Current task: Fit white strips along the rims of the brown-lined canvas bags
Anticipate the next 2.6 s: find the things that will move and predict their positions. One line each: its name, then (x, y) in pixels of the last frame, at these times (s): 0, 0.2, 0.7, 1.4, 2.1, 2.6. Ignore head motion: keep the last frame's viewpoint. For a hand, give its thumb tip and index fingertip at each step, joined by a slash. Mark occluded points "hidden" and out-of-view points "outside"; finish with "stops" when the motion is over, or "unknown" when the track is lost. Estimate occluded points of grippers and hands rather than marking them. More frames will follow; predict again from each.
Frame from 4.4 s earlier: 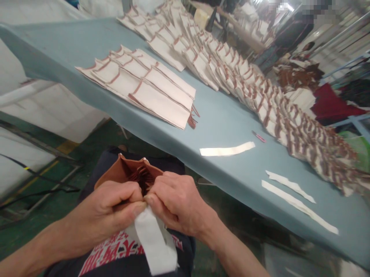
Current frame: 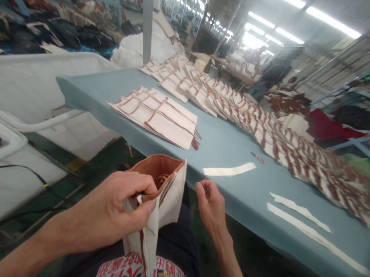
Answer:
brown-lined cream canvas bag: (157, 204) (146, 215) (161, 221) (157, 219) (156, 216) (155, 216)
left hand: (146, 196)/(138, 210) (155, 197)/(146, 210) (161, 199)/(161, 208) (161, 190)/(160, 205) (160, 190)/(155, 206) (163, 188)/(150, 204)
right hand: (196, 181)/(197, 190) (196, 199)/(188, 181) (158, 198)/(166, 193) (158, 196)/(169, 193) (165, 189)/(163, 194) (166, 184)/(165, 191)

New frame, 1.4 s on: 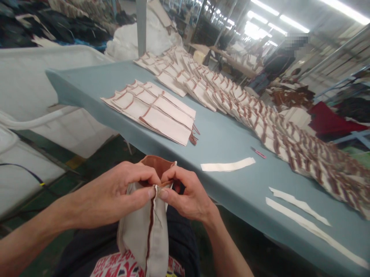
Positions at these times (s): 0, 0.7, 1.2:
left hand: (153, 187)/(152, 203) (151, 187)/(147, 204) (154, 185)/(142, 202)
right hand: (148, 194)/(162, 190) (156, 186)/(154, 192) (157, 181)/(157, 188)

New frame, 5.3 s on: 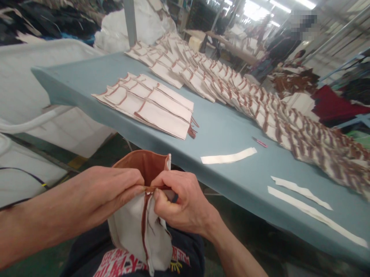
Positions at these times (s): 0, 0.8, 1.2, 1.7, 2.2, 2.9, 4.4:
brown-lined cream canvas bag: (142, 212) (150, 214) (152, 215) (149, 216) (156, 215) (155, 219) (169, 219)
left hand: (138, 185)/(129, 199) (153, 187)/(140, 201) (163, 184)/(137, 201) (158, 185)/(131, 199) (159, 178)/(143, 198) (164, 188)/(140, 204) (154, 179)/(156, 180)
right hand: (159, 195)/(155, 202) (159, 191)/(158, 199) (166, 191)/(168, 205) (159, 192)/(166, 204) (162, 177)/(178, 194) (169, 174)/(177, 195) (175, 176)/(182, 189)

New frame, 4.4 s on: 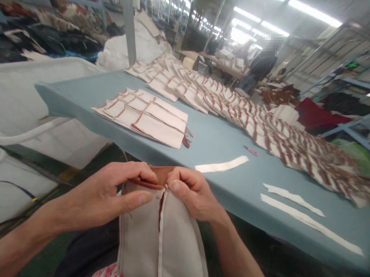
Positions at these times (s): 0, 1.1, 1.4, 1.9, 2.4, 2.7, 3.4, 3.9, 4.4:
brown-lined cream canvas bag: (161, 225) (154, 225) (152, 225) (152, 219) (148, 218) (142, 218) (140, 222) (142, 221) (139, 222)
left hand: (148, 187)/(150, 189) (156, 187)/(159, 196) (152, 184)/(153, 195) (154, 184)/(153, 198) (151, 184)/(149, 196) (149, 187)/(145, 199) (150, 191)/(145, 204) (156, 190)/(148, 203) (153, 196)/(141, 210)
right hand: (165, 182)/(174, 196) (161, 178)/(169, 194) (158, 178)/(169, 193) (150, 196)/(167, 194) (150, 192)/(160, 190) (157, 192)/(155, 190) (149, 202)/(155, 198) (155, 196)/(159, 195) (150, 202)/(164, 204)

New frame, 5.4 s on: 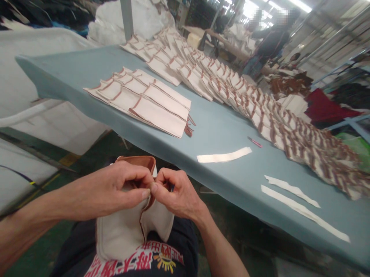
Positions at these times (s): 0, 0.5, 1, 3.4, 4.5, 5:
left hand: (147, 192)/(146, 203) (149, 195)/(142, 202) (152, 199)/(144, 215) unknown
right hand: (145, 188)/(162, 194) (141, 180)/(164, 192) (148, 177)/(164, 195) (142, 202)/(147, 211) (146, 196)/(150, 202) (147, 195)/(151, 202)

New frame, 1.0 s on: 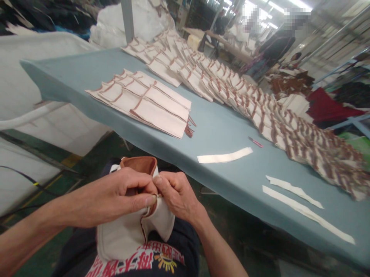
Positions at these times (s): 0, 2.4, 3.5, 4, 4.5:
right hand: (148, 178)/(164, 196) (143, 203)/(148, 212) (146, 197)/(150, 202) (147, 196)/(152, 202) (146, 194)/(155, 202)

